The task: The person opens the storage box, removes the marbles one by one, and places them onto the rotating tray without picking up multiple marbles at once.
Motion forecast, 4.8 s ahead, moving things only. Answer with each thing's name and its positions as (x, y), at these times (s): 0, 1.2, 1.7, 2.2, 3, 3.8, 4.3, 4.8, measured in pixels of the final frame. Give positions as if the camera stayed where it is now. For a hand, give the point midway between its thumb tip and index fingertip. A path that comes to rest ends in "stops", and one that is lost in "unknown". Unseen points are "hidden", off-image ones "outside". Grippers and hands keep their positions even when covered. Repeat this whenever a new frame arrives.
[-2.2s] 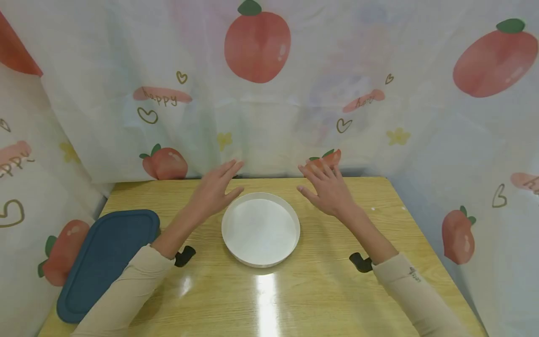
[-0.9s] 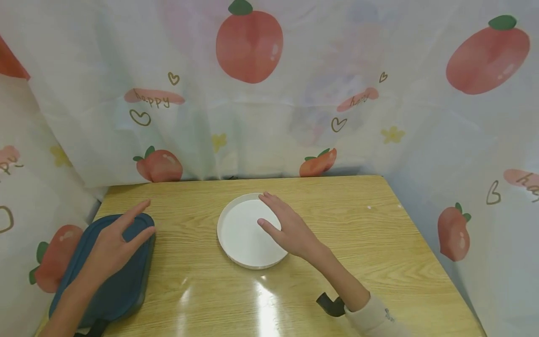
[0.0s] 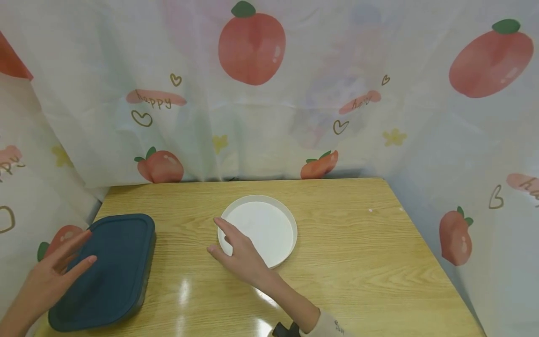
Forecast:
dark blue box lid: (105, 270) (105, 270) (105, 270) (105, 268) (108, 265) (128, 247) (153, 236) (169, 230)
dark blue storage box: (110, 275) (110, 275) (110, 275) (109, 274) (113, 271) (132, 253) (155, 241) (171, 236)
left hand: (106, 240) (87, 254) (89, 257) (86, 262) (88, 264) (109, 244) (134, 231) (152, 226)
right hand: (221, 231) (178, 246) (168, 248) (159, 254) (156, 253) (176, 239) (198, 231) (211, 228)

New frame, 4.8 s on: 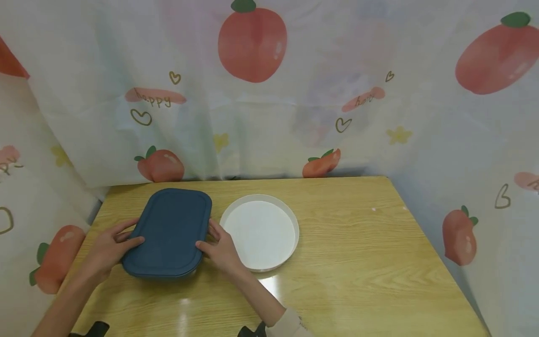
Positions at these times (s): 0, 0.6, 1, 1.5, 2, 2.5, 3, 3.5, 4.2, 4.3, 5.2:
dark blue box lid: (169, 231) (177, 234) (177, 237) (177, 240) (178, 240) (178, 240) (178, 240) (178, 240) (178, 239) (177, 237) (168, 230)
dark blue storage box: (171, 237) (178, 239) stops
left hand: (153, 226) (160, 231) (161, 235) (162, 239) (162, 239) (172, 245) (203, 271) (208, 278) (212, 284) (207, 281) (183, 264)
right hand: (212, 228) (219, 230) (219, 232) (218, 236) (216, 252) stops

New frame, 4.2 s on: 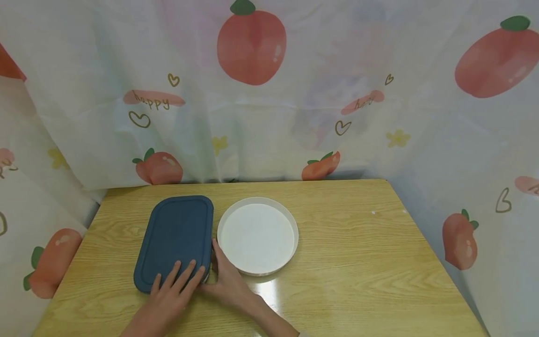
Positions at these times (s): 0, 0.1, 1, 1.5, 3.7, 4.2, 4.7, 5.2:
dark blue box lid: (175, 242) (175, 241) (165, 233) (152, 223) (89, 248) (87, 251) (88, 255) (93, 259)
left hand: (209, 288) (205, 286) (180, 268) (151, 257) (49, 281) (43, 286) (42, 297) (49, 303)

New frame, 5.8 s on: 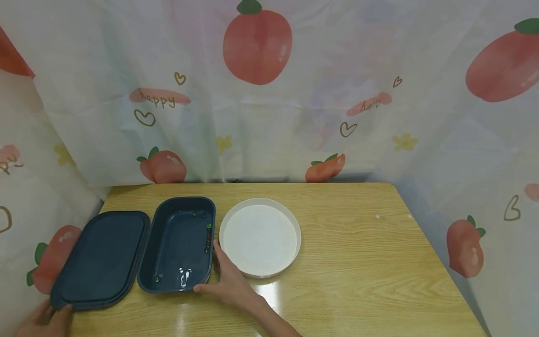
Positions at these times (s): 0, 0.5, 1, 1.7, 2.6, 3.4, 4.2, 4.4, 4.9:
left hand: (66, 303) (67, 306) (64, 297) (115, 252) (160, 241) (188, 254) (197, 270) (199, 272) (198, 280)
right hand: (216, 260) (217, 260) (217, 260) (219, 252) (248, 247) (272, 253) (287, 257) stops

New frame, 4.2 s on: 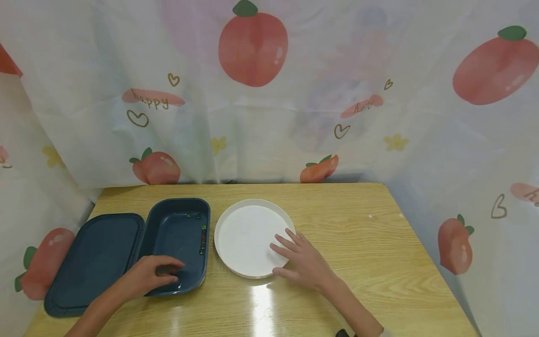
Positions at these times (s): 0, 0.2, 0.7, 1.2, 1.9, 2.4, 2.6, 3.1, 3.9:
left hand: (192, 272) (194, 275) (194, 282) (195, 287) (204, 273) (211, 257) (213, 256) (214, 251) (212, 245)

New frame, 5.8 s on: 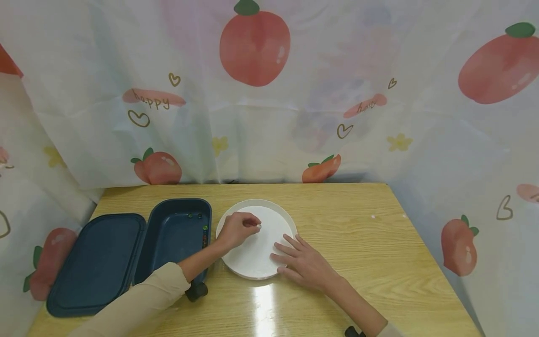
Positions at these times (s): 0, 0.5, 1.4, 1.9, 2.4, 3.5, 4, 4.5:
left hand: (270, 226) (269, 230) (267, 232) (267, 232) (265, 225) (209, 205) (204, 208) (203, 210)

